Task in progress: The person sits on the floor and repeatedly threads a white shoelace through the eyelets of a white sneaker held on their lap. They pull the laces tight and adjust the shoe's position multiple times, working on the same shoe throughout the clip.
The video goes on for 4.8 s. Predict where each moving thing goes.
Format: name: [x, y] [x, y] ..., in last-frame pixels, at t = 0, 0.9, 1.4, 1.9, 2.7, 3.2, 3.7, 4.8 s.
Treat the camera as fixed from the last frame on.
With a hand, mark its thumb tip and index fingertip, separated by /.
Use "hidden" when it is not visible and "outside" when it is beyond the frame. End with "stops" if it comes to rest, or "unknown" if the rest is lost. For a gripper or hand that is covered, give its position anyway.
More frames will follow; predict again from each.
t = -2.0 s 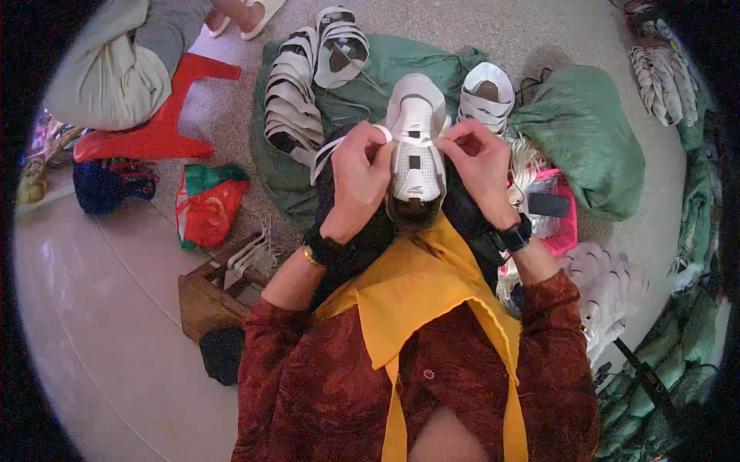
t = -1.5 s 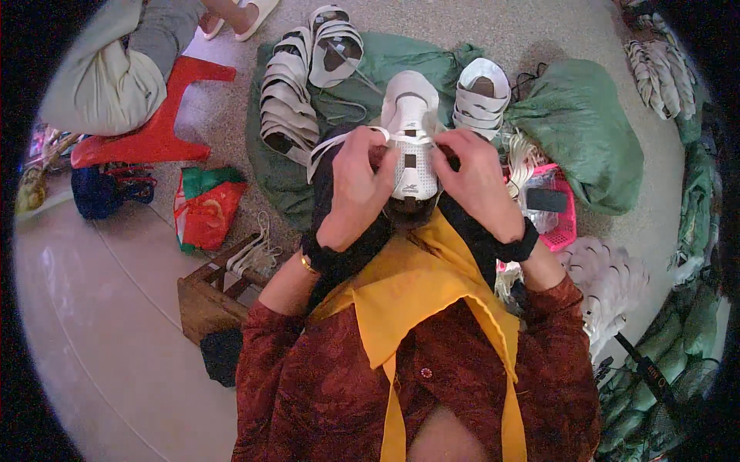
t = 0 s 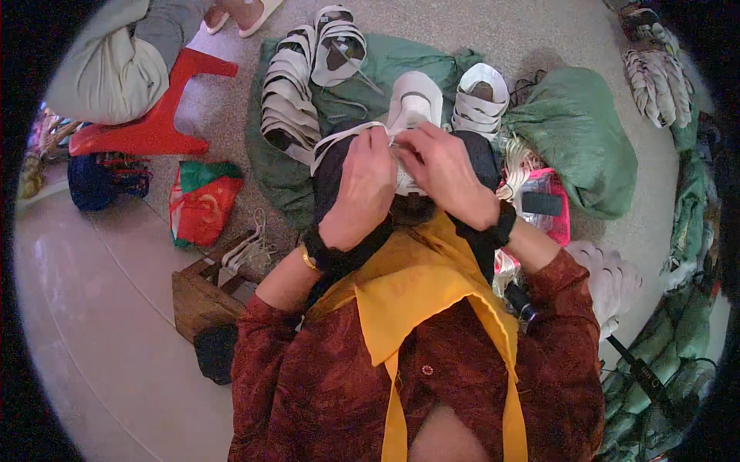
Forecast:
white shoelace: [391, 136] [389, 137] [410, 137] [438, 133] [447, 136] [445, 134] [417, 145] [412, 145]
left hand: [387, 157]/[386, 141] [382, 150]/[380, 141] [386, 149]/[380, 148] [418, 155]/[415, 149] [389, 136]/[384, 135] [397, 139]/[390, 146] [206, 168]/[213, 174] [387, 146]/[386, 136]
right hand: [404, 151]/[405, 146] [398, 153]/[404, 145] [445, 144]/[446, 144] [485, 129]/[468, 135] [509, 133]/[488, 135] [529, 130]/[507, 134] [595, 200]/[594, 213] [455, 177]/[456, 178]

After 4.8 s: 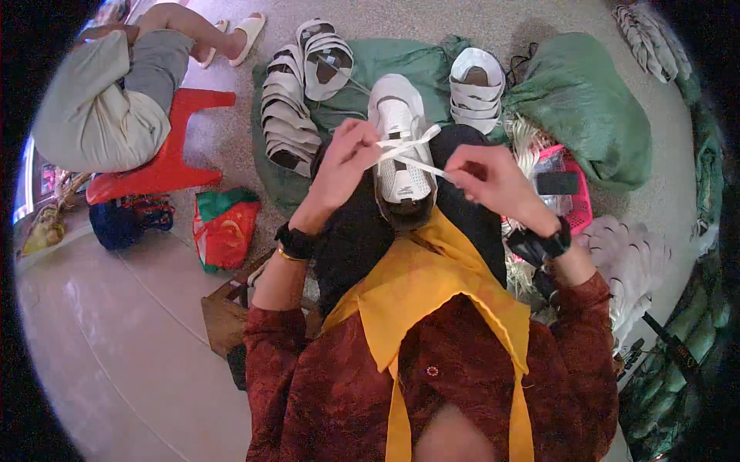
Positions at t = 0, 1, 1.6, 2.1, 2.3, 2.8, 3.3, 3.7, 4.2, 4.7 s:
left hand: [376, 153]/[373, 145] [383, 159]/[375, 159] [311, 200]/[301, 200] [321, 189]/[311, 188] [306, 186]/[299, 186] [257, 212]/[253, 209] [195, 232]/[192, 235] [188, 237]/[185, 236] [178, 192]/[176, 191] [332, 210]/[328, 210]
right hand: [449, 174]/[451, 175] [429, 144]/[427, 138] [431, 157]/[431, 149] [448, 174]/[448, 167] [472, 167]/[470, 157] [569, 176]/[562, 163] [609, 188]/[604, 179] [616, 189]/[612, 183] [560, 142]/[557, 149] [470, 169]/[466, 161]

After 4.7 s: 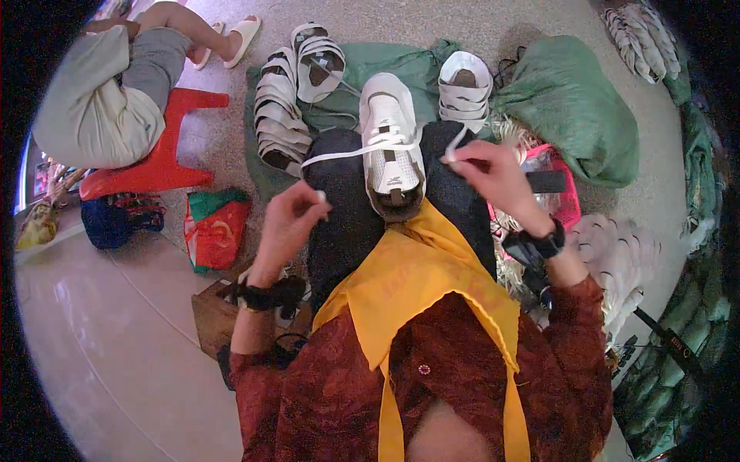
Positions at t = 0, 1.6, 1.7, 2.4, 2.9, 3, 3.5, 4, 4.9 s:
left hand: [322, 205]/[318, 205] [359, 154]/[356, 155] stops
right hand: [456, 162]/[452, 155] [418, 141]/[420, 139] [419, 142]/[421, 139] [420, 142]/[417, 135] [422, 146]/[419, 138] [424, 144]/[422, 135] [428, 143]/[423, 136] [424, 149]/[420, 142] [421, 150]/[418, 142]

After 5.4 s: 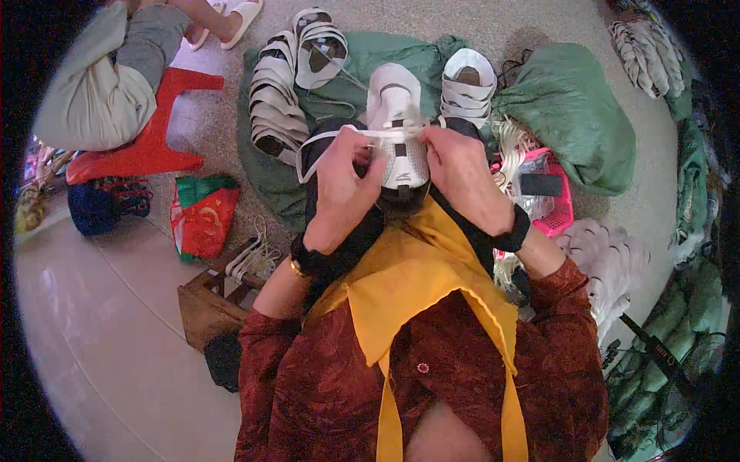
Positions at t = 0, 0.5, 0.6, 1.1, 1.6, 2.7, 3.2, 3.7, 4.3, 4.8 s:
white shoelace: [395, 135] [396, 134] [394, 135] [373, 135] [387, 139] [398, 146] stops
left hand: [383, 153]/[373, 147] [375, 157]/[365, 145] [376, 161]/[366, 149] [374, 162]/[368, 146] [369, 154]/[368, 146] [263, 183]/[258, 182] [353, 130]/[350, 129] [377, 154]/[372, 148] [386, 166]/[370, 163] [355, 175]/[342, 173]
right hand: [431, 148]/[426, 134] [429, 147]/[424, 138] [417, 160]/[416, 148] [384, 155]/[384, 147] [408, 156]/[409, 146] [536, 172]/[532, 170] [441, 167]/[444, 162] [502, 177]/[501, 171] [427, 153]/[427, 152] [423, 138]/[423, 138]

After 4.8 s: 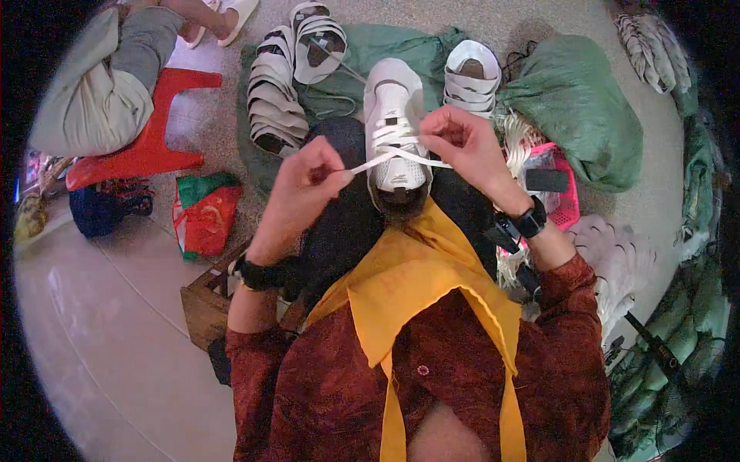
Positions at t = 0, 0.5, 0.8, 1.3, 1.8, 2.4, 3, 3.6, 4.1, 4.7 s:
white shoelace: [395, 148] [396, 149] [395, 154] [395, 155] [416, 162] [411, 143] [360, 176] [400, 141] [386, 160] [392, 159]
left hand: [351, 175]/[338, 174] [336, 188]/[327, 191] [340, 192]/[327, 194] [363, 218]/[353, 213] [387, 169]/[393, 154] [357, 179]/[344, 177] [328, 190]/[317, 183] [270, 151]/[261, 147] [278, 146]/[268, 146] [377, 168]/[374, 164]
right hand: [423, 136]/[423, 135] [433, 167]/[435, 164] [425, 177]/[427, 177] [395, 209]/[393, 200] [443, 243]/[436, 234] [461, 77]/[445, 82] [338, 170]/[338, 169] [530, 150]/[519, 150] [427, 186]/[427, 184] [415, 189]/[411, 175]

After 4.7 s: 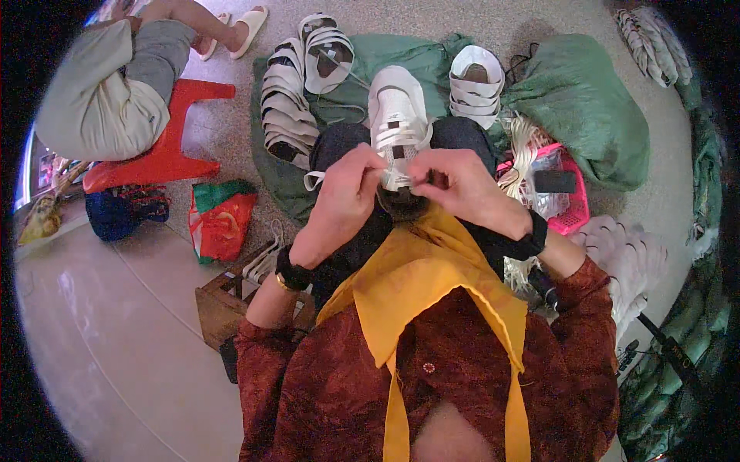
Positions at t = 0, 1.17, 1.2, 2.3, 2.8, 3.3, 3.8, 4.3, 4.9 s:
white shoelace: [395, 162] [402, 159] [401, 160] [406, 151] [414, 150] [438, 157] [424, 154] [388, 136] [425, 150]
left hand: [382, 170]/[378, 167] [390, 158]/[385, 160] [390, 155]/[385, 157] [368, 152]/[365, 152] [368, 155]/[364, 150] [420, 139]/[416, 133] [411, 133]/[403, 130] [272, 100]/[272, 101] [368, 146]/[367, 150]
right hand: [419, 190]/[414, 176] [422, 196]/[416, 189] [422, 196]/[416, 190] [478, 148]/[482, 144] [624, 156]/[618, 151] [595, 187]/[588, 191] [562, 149]/[558, 153] [405, 139]/[393, 148] [523, 123]/[521, 151]

